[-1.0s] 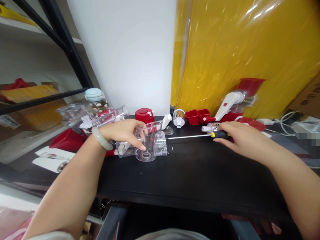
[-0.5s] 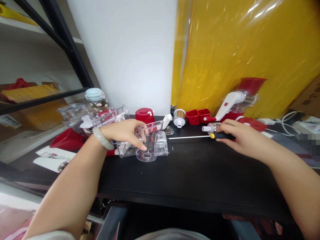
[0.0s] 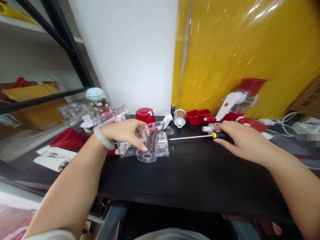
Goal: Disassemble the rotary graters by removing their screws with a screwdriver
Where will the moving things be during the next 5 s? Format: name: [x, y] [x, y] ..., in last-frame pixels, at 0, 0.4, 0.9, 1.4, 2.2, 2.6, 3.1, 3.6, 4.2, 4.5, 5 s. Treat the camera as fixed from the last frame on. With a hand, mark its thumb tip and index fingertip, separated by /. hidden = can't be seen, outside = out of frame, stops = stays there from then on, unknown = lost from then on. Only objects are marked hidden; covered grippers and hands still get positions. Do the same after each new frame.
clear plastic grater housing: [146, 143] [145, 142] [148, 142] [147, 142] [146, 142] [145, 142] [144, 141] [162, 127] [149, 132] [151, 136] [149, 137]
long screwdriver with black and yellow handle: [211, 136] [208, 137] [212, 136] [210, 135] [207, 135] [205, 133] [206, 133] [207, 134] [214, 127] [210, 130] [209, 131]
left hand: [146, 151]/[147, 137] [145, 150]/[146, 136] [145, 151]/[148, 136] [147, 150]/[147, 139] [145, 147]/[144, 138] [146, 148]/[144, 139] [148, 147]/[140, 136] [151, 129]/[159, 116] [150, 136]/[147, 131] [150, 140]/[147, 135] [149, 141]/[146, 135]
right hand: [217, 139]/[214, 132] [215, 138]/[210, 136] [220, 137]/[211, 133] [214, 139]/[210, 131] [213, 137]/[210, 133] [212, 135]/[208, 132] [213, 133]/[208, 130] [215, 133]/[212, 132] [224, 128]/[217, 126] [219, 130]/[213, 128] [215, 132]/[210, 129]

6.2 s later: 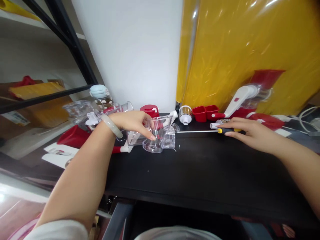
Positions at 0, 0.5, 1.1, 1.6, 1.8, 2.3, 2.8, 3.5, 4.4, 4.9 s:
right hand: [226, 131]/[216, 127] [224, 133]/[225, 131] [219, 138]/[215, 134] [218, 135]/[214, 133] [219, 134]/[214, 132] [220, 135]/[214, 131] [222, 133]/[218, 130] [222, 128]/[215, 128] [221, 132]/[213, 128] [222, 132]/[216, 127]

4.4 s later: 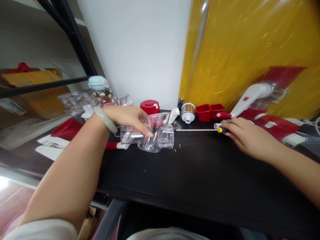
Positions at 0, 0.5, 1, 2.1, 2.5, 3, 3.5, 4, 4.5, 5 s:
long screwdriver with black and yellow handle: [217, 130] [218, 130] [218, 130] [241, 131] [235, 132] [234, 132] [238, 132] [239, 131] [238, 129] [230, 127]
left hand: [150, 136]/[147, 132] [150, 137]/[147, 132] [148, 137]/[148, 131] [139, 143]/[161, 122] [137, 145]/[160, 127] [137, 145]/[159, 128] [137, 142]/[157, 126] [137, 142]/[157, 126] [140, 138]/[154, 127] [146, 137]/[151, 130]
right hand: [226, 134]/[217, 129] [228, 133]/[221, 128] [228, 133]/[221, 128] [253, 128]/[259, 112] [249, 129]/[248, 115] [254, 131]/[242, 118] [264, 132]/[244, 122] [267, 132]/[246, 123] [262, 129]/[246, 121] [245, 127]/[237, 120]

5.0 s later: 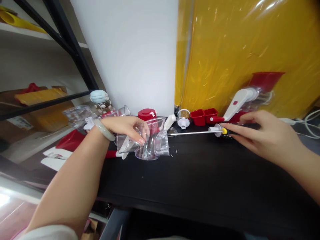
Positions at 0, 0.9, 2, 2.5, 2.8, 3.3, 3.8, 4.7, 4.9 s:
long screwdriver with black and yellow handle: [220, 131] [215, 135] stops
right hand: [233, 131]/[225, 124] [226, 137]/[220, 132] [227, 139]/[224, 134] [224, 139]/[221, 133] [227, 138]/[224, 131] [223, 139]/[220, 134] [224, 139]/[224, 132] [227, 138]/[223, 132] [222, 142]/[221, 132]

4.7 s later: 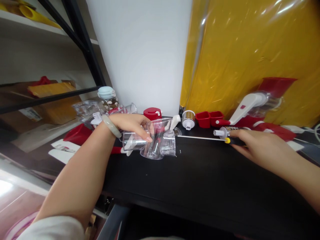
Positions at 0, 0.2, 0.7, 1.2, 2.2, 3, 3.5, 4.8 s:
right hand: [233, 141]/[229, 136] [228, 145]/[227, 135] [233, 139]/[227, 133] [229, 143]/[227, 132] stops

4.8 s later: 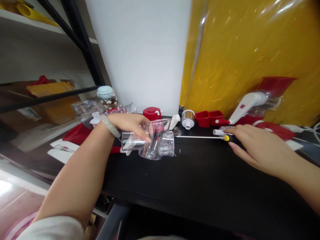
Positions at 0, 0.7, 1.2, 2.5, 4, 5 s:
clear plastic grater housing: [150, 140] [151, 142] [151, 141] [150, 141] [162, 111] [157, 120]
long screwdriver with black and yellow handle: [222, 138] [223, 141] [222, 140] [223, 142] [213, 145] [199, 113]
left hand: [149, 143]/[149, 138] [150, 144]/[151, 139] [149, 144]/[151, 137] [149, 144]/[151, 136] [150, 111]/[154, 99] [145, 127]/[149, 108]
right hand: [229, 143]/[225, 132] [229, 144]/[229, 137] [234, 141]/[226, 135] [226, 146]/[224, 139] [211, 150]/[213, 149] [178, 127]/[179, 101]

